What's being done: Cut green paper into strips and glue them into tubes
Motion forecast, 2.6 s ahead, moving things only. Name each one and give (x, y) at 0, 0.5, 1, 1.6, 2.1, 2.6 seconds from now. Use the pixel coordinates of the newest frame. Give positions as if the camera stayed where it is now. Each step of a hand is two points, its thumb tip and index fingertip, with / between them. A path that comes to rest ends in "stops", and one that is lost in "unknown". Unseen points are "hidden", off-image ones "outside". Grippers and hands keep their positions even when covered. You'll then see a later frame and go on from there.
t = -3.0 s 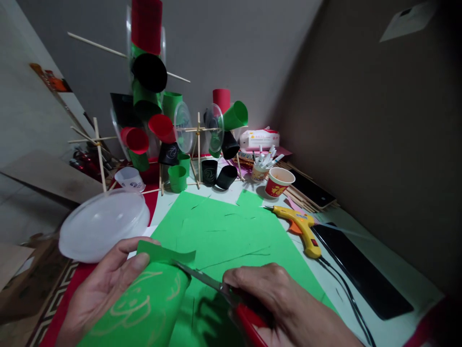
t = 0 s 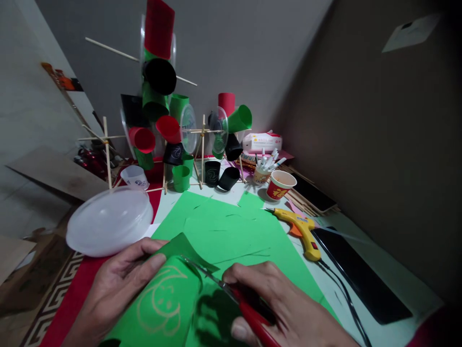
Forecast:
green paper tube with drawing: (162, 302) (169, 308) (166, 312) (180, 315) (164, 320) (168, 308)
left hand: (170, 251)/(164, 252) (170, 255)/(162, 265) (171, 255)/(162, 265) (181, 262)/(171, 278) (179, 258)/(171, 270) (177, 254)/(173, 249)
right hand: (222, 334)/(226, 305) (224, 330)/(231, 315) outside/(227, 313) outside/(227, 308) (220, 335)/(236, 324) (224, 313)/(229, 310)

